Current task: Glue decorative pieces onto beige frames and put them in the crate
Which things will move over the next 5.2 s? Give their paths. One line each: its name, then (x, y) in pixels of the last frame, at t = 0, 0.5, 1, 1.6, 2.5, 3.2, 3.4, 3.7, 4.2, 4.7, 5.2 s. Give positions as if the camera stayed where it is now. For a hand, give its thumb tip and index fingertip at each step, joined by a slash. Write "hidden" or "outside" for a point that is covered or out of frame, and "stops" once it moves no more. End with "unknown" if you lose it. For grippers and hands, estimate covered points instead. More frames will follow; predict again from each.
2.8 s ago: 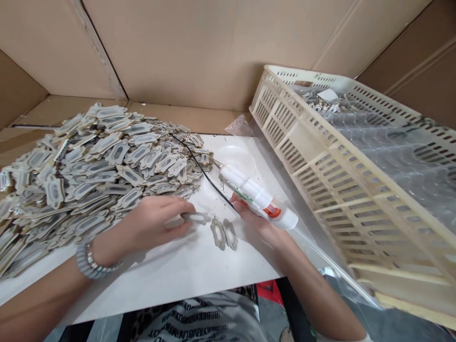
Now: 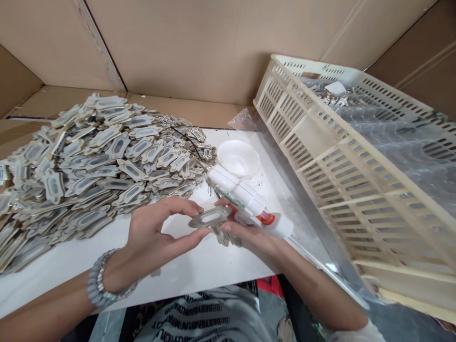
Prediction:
white hot glue gun: (247, 200) hidden hidden (251, 235) (245, 235) (247, 232) (247, 230) (246, 228) (266, 204) (271, 206) (276, 201)
beige decorative frame: (210, 218) (209, 233) (188, 218) (159, 184) (159, 188) (159, 190) (158, 189) (157, 188) (149, 185) (148, 195) (142, 190)
left hand: (201, 233)/(194, 217) (204, 217)/(215, 228) (183, 216)/(198, 187) (162, 197)/(152, 157) (163, 204)/(150, 165) (164, 205)/(150, 168) (164, 204)/(149, 166) (161, 203)/(146, 166) (158, 196)/(134, 169) (161, 200)/(164, 198) (159, 190)/(150, 178)

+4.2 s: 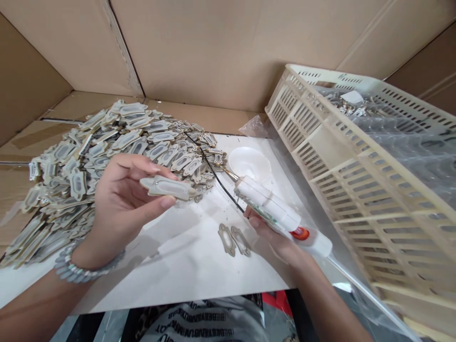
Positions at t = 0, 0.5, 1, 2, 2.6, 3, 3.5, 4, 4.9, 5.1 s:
white hot glue gun: (279, 214) (285, 216) (290, 211) (291, 203) (292, 200) (289, 202) (257, 236) (253, 233) (273, 213) (269, 213)
beige decorative frame: (168, 188) (167, 198) (161, 192) hidden (118, 101) stops
beige decorative frame: (227, 239) (227, 239) (227, 239) (227, 239) (227, 243) (217, 224) (187, 189) (185, 191) (206, 207) (222, 223)
left hand: (176, 199)/(157, 173) (179, 203)/(183, 202) (176, 193)/(170, 181) unknown
right hand: (245, 215)/(259, 226) (248, 218)/(262, 227) (254, 215)/(254, 220) (258, 210)/(261, 217) (258, 208)/(258, 214) (256, 210)/(256, 215) (243, 229)/(243, 238) (240, 225)/(242, 239) (236, 218)/(246, 221) unknown

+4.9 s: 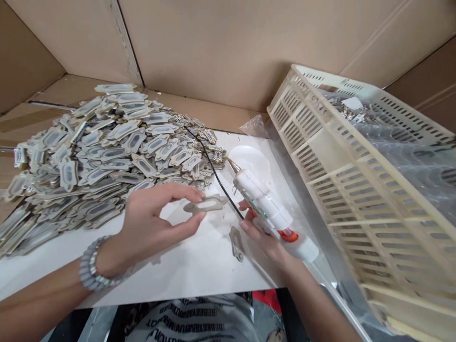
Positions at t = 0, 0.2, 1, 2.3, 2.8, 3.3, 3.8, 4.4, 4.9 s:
white hot glue gun: (271, 213) (268, 213) (253, 212) (263, 226) (268, 219) (266, 218) (266, 220) (263, 224) (263, 224)
beige decorative frame: (205, 204) (219, 221) (226, 255) hidden (180, 210) stops
left hand: (201, 209)/(198, 205) (215, 227)/(209, 221) (214, 266)/(236, 265) (178, 178)/(180, 174) unknown

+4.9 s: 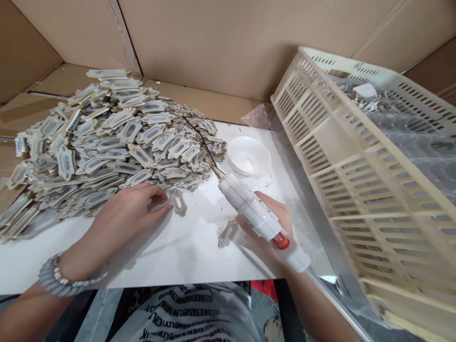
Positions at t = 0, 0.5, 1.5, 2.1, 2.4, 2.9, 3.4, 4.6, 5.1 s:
white hot glue gun: (259, 216) (260, 219) (261, 222) (262, 224) (261, 224) (260, 225) (260, 225) hidden (282, 192)
beige decorative frame: (178, 201) (178, 201) (178, 201) (178, 201) (178, 201) (178, 201) (178, 201) (213, 202) (219, 210)
left hand: (168, 204)/(162, 203) (169, 203)/(163, 207) (171, 204)/(174, 208) (170, 204)/(170, 205) (173, 201)/(172, 203) (175, 202)/(171, 204) (181, 196)/(172, 192) (223, 207)/(230, 203) (229, 213)/(232, 209)
right hand: (240, 212)/(254, 228) (242, 214)/(248, 228) (240, 216)/(244, 226) (245, 217)/(249, 229) (249, 217)/(251, 229) (250, 217)/(251, 230) (250, 220)/(253, 231) unknown

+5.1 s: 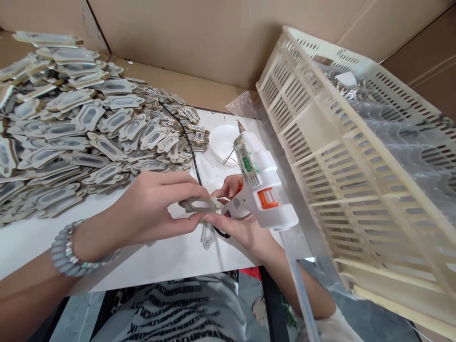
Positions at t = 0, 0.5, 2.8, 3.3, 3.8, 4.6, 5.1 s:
white hot glue gun: (259, 181) hidden (268, 183) (269, 186) (271, 188) (265, 184) (232, 216)
beige decorative frame: (201, 204) (201, 211) (210, 197) (210, 196) (210, 198) (167, 155) (165, 155)
left hand: (205, 207)/(208, 203) (201, 210)/(212, 208) (210, 199)/(217, 199) (209, 197)/(216, 198) (208, 197)/(216, 200) (160, 154)/(165, 164) (153, 152)/(160, 162)

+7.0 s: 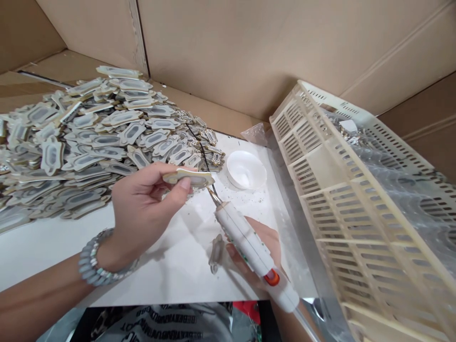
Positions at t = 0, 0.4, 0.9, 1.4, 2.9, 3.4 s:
white hot glue gun: hidden (252, 249) (252, 249) (252, 248) (284, 232) (286, 237)
beige decorative frame: (189, 178) (190, 179) (191, 181) (188, 179) (87, 58) (80, 79)
left hand: (187, 179)/(194, 172) (189, 182)/(196, 176) (189, 183)/(196, 177) (188, 179)/(195, 175) (95, 55)/(71, 43) (88, 92)/(71, 61)

